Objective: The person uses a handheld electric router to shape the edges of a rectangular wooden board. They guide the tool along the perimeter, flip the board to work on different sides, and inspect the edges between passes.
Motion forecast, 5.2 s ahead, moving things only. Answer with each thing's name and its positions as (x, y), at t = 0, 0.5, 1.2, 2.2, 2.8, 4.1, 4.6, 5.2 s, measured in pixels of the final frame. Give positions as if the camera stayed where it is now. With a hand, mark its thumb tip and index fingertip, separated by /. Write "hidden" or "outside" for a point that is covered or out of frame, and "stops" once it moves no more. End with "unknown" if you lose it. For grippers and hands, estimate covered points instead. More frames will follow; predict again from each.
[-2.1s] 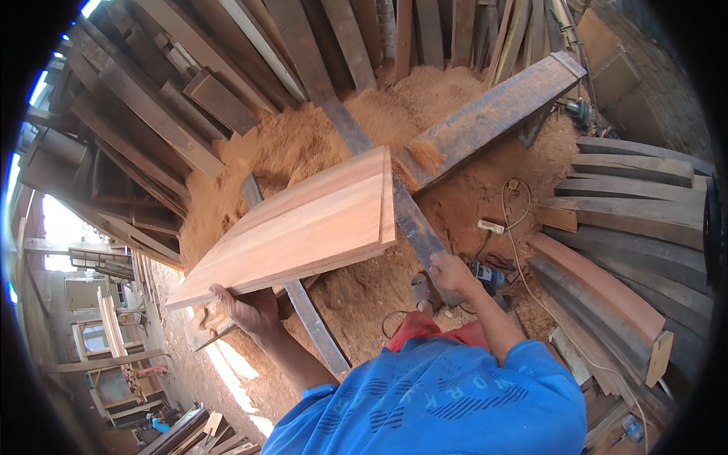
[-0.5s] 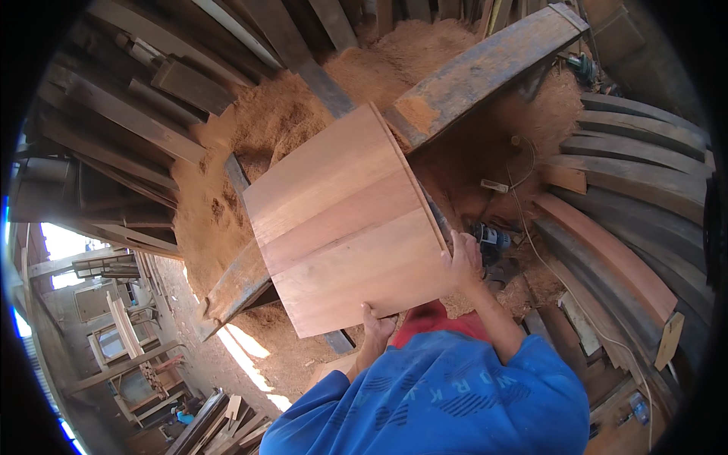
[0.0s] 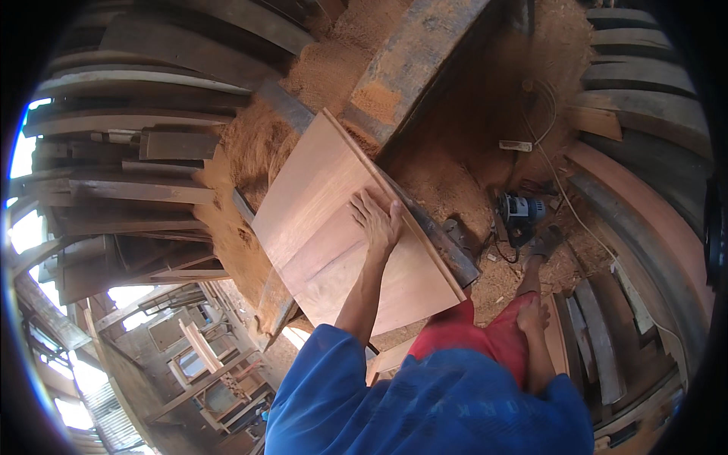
rectangular reddish wooden board: (345, 233) (352, 228) (361, 225) (368, 235) (346, 239) (356, 229) (352, 239) (358, 223)
left hand: (395, 204)/(362, 192) (370, 194)/(343, 182) (374, 197)/(354, 176) (368, 189)/(351, 170) (367, 182)/(355, 166) (429, 203)/(393, 185) (446, 267)/(436, 239) (398, 297)/(411, 290)
right hand: (523, 307)/(538, 298) (531, 318)/(548, 308) (533, 321)/(549, 312) (529, 319)/(546, 312) (520, 310)/(536, 308) (556, 337)/(550, 336) (556, 312)/(550, 313) (580, 278)/(577, 281)

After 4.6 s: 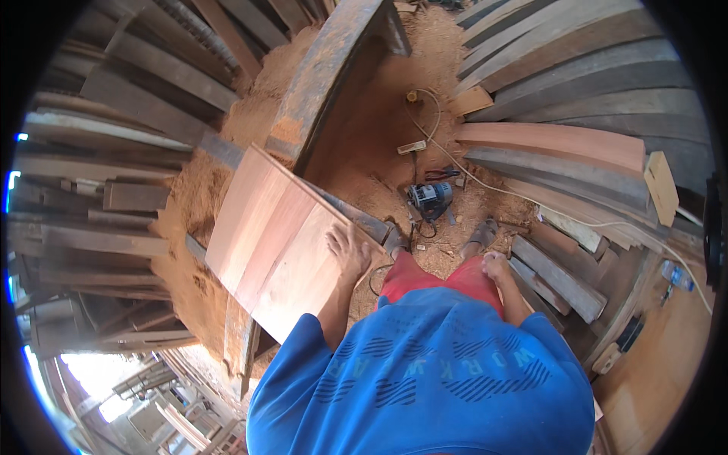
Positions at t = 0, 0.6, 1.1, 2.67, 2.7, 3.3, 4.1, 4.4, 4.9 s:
rectangular reddish wooden board: (284, 242) (290, 240) (263, 262) (204, 262) (204, 261) (212, 262) (201, 270) stops
left hand: (367, 247)/(351, 225) (341, 294)/(351, 287) (301, 312)/(303, 306) (187, 321)/(193, 306) (188, 321)/(193, 306) (200, 328)/(205, 313) (187, 322)/(192, 305) stops
right hand: (485, 254)/(482, 259) (495, 220)/(495, 224) (353, 236)/(352, 243) (307, 210)/(308, 215) (307, 209)/(308, 215) (324, 212)/(324, 218) (349, 213)/(348, 219) (377, 214)/(375, 220) (361, 202)/(364, 209)

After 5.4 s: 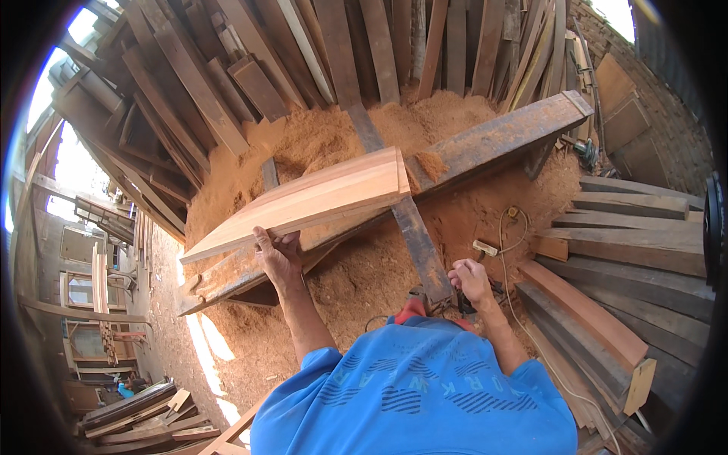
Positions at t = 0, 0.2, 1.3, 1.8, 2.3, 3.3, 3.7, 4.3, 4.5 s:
rectangular reddish wooden board: (307, 201) (308, 201) (344, 242) (347, 244) (334, 243) (333, 239) (326, 243) (314, 240) (312, 246)
left hand: (253, 229)/(264, 223) (255, 229)/(266, 222) (325, 312)/(341, 307) (336, 320)/(352, 316) (324, 315)/(334, 325) (371, 309)/(381, 304) (358, 319)/(368, 314) (325, 333)/(340, 328) (325, 333)/(340, 329)
right hand: (459, 264)/(452, 268) (460, 263)/(453, 268) (431, 271)/(433, 277) (432, 297)/(437, 299) (404, 308)/(410, 311) (504, 321)/(502, 324) (492, 293)/(490, 296) (363, 238)/(371, 245) (361, 239)/(368, 245)

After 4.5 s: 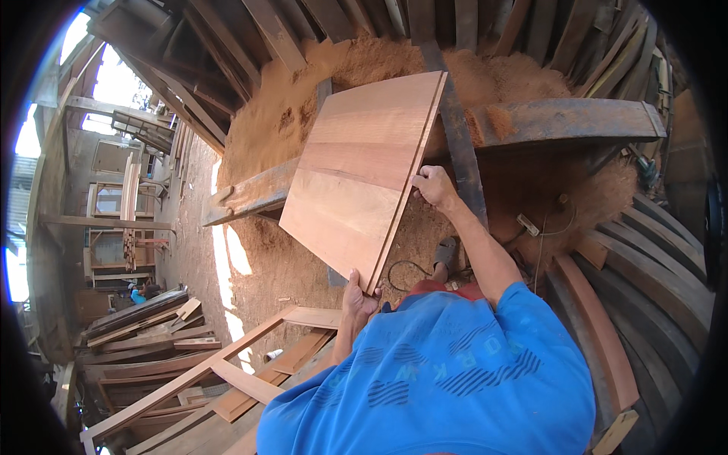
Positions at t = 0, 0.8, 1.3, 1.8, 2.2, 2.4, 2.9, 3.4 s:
rectangular reddish wooden board: (359, 173) (359, 166) (368, 186) (368, 188) (372, 190) (379, 198) (380, 211) (378, 210)
left hand: (351, 267)/(367, 266) (349, 264)/(367, 262) (371, 278)/(386, 278) (377, 285)/(390, 285) (378, 285)/(393, 286) (377, 294)/(393, 296) (379, 306)/(392, 312) (327, 274)/(331, 279)
right hand: (414, 177)/(419, 186) (408, 166)/(415, 176) (433, 204)/(435, 210) (445, 200)/(444, 204) (446, 200)/(444, 205) (448, 217)/(447, 224) (471, 209)/(473, 208) (473, 182)/(486, 170)

